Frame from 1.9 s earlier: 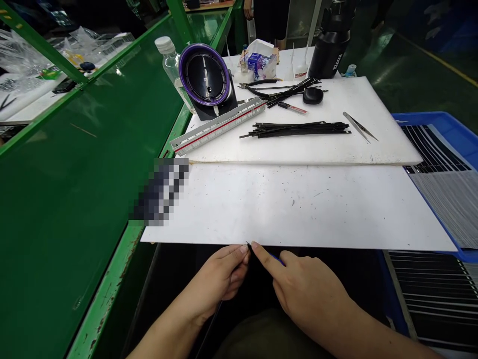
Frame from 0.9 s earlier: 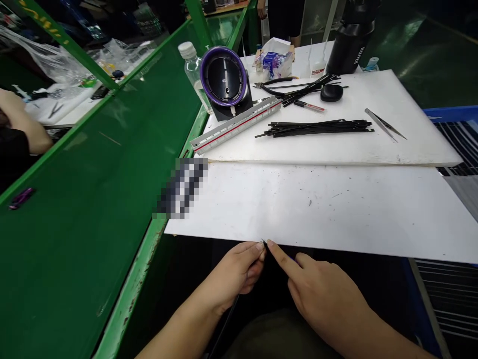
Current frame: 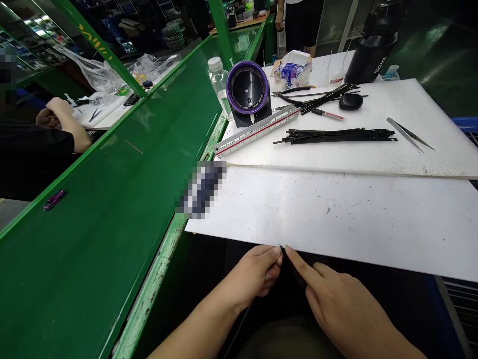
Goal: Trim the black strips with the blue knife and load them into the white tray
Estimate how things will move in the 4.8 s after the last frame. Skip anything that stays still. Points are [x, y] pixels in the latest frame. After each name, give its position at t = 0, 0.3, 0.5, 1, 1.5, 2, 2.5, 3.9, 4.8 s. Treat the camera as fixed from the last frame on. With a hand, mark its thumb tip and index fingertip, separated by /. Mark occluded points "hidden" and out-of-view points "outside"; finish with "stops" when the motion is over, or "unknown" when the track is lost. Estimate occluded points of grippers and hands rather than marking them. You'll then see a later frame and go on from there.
black strip: [248, 307] [244, 319] [250, 310] [256, 293] [259, 294] [259, 295] [262, 300] [258, 296] [259, 296]
blue utility knife: [308, 280] [321, 271] [323, 271] [314, 270] [311, 274] [310, 274] [312, 277] stops
left hand: [280, 247]/[280, 265] [281, 257]/[287, 272] [274, 251]/[281, 269] [279, 248]/[281, 264] [283, 245]/[283, 263] stops
right hand: [311, 284]/[287, 249] [327, 283]/[304, 244] [326, 280]/[302, 242] [320, 278]/[293, 242] [315, 278]/[287, 243] [315, 275]/[286, 243] [314, 278]/[287, 244] [315, 279]/[287, 243] [315, 282]/[287, 244]

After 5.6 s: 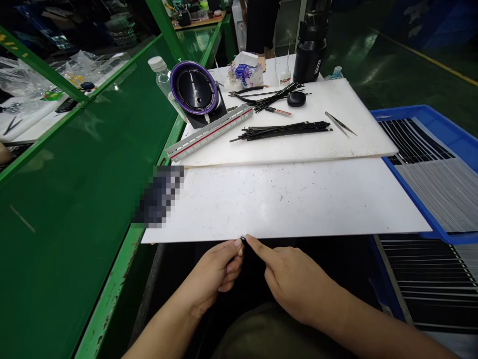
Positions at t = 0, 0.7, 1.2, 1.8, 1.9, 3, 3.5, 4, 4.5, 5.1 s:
black strip: [217, 296] [210, 292] [210, 289] [211, 289] [210, 289] [208, 298] [207, 302] [211, 302] [213, 296] [212, 296]
blue utility knife: [270, 264] [270, 263] [269, 260] [270, 260] [269, 260] [270, 262] [275, 255] [269, 258] [267, 259] [268, 261]
left hand: [243, 240]/[239, 258] [241, 241]/[238, 258] [242, 240]/[238, 257] [242, 241]/[237, 259] [242, 241]/[237, 258] [242, 241]/[239, 258] [232, 246]/[242, 262] [239, 243]/[241, 261] [240, 242]/[240, 260] [242, 241]/[240, 258]
right hand: [271, 265]/[247, 237] [271, 265]/[248, 239] [272, 262]/[246, 239] [271, 260]/[247, 237] [271, 262]/[246, 237] [272, 266]/[246, 240] [282, 262]/[256, 233] [275, 263]/[249, 235] stops

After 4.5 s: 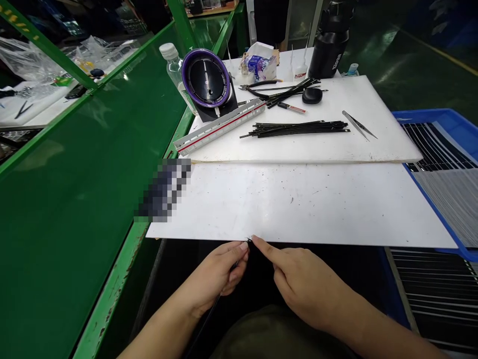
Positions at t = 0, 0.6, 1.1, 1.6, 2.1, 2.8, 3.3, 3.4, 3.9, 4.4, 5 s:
black strip: [218, 298] [218, 299] [223, 301] [227, 302] [224, 303] [212, 307] [214, 303] [213, 304] [215, 302] [215, 296] [214, 299]
blue utility knife: [276, 263] [276, 266] [277, 267] [273, 273] [275, 270] [275, 265] [274, 267] [274, 267] [285, 256] [275, 262] [272, 268]
left hand: [248, 243]/[246, 261] [250, 242]/[247, 260] [249, 242]/[247, 260] [247, 242]/[248, 260] [248, 242]/[247, 260] [246, 245]/[246, 262] [247, 244]/[245, 261] [247, 244]/[245, 262] [237, 244]/[247, 261] [243, 241]/[241, 261] [244, 242]/[242, 262]
right hand: [280, 267]/[253, 238] [279, 268]/[253, 240] [279, 269]/[254, 238] [277, 272]/[253, 239] [276, 271]/[253, 239] [280, 269]/[254, 239] [280, 270]/[253, 242] [280, 269]/[253, 241] [291, 262]/[266, 230] [280, 266]/[253, 238] [277, 269]/[252, 241]

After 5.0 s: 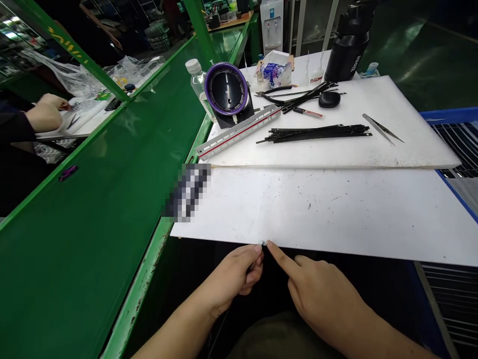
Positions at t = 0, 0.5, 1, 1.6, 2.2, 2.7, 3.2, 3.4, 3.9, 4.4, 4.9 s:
black strip: [234, 299] [229, 305] [233, 298] [232, 296] [221, 301] [202, 293] [222, 311] [230, 301] [254, 252] [280, 241] [354, 204]
blue utility knife: [290, 273] [295, 269] [292, 267] [290, 267] [288, 274] [302, 255] [337, 219] [321, 201] [328, 206] stops
left hand: [261, 246]/[259, 266] [256, 247]/[257, 270] [262, 243]/[256, 265] [262, 243]/[256, 265] [245, 243]/[240, 274] [217, 232]/[228, 256] [258, 249]/[253, 276] [268, 254]/[262, 276] [276, 239]/[267, 263] [287, 249]/[287, 249] [206, 148]/[204, 144]
right hand: [295, 275]/[268, 244] [302, 276]/[275, 242] [296, 272]/[269, 241] [294, 271]/[266, 242] [292, 275]/[267, 243] [309, 268]/[293, 228] [340, 233]/[329, 197] [326, 214]/[302, 191] [296, 239]/[281, 227] [286, 233]/[283, 242] [477, 200]/[459, 199]

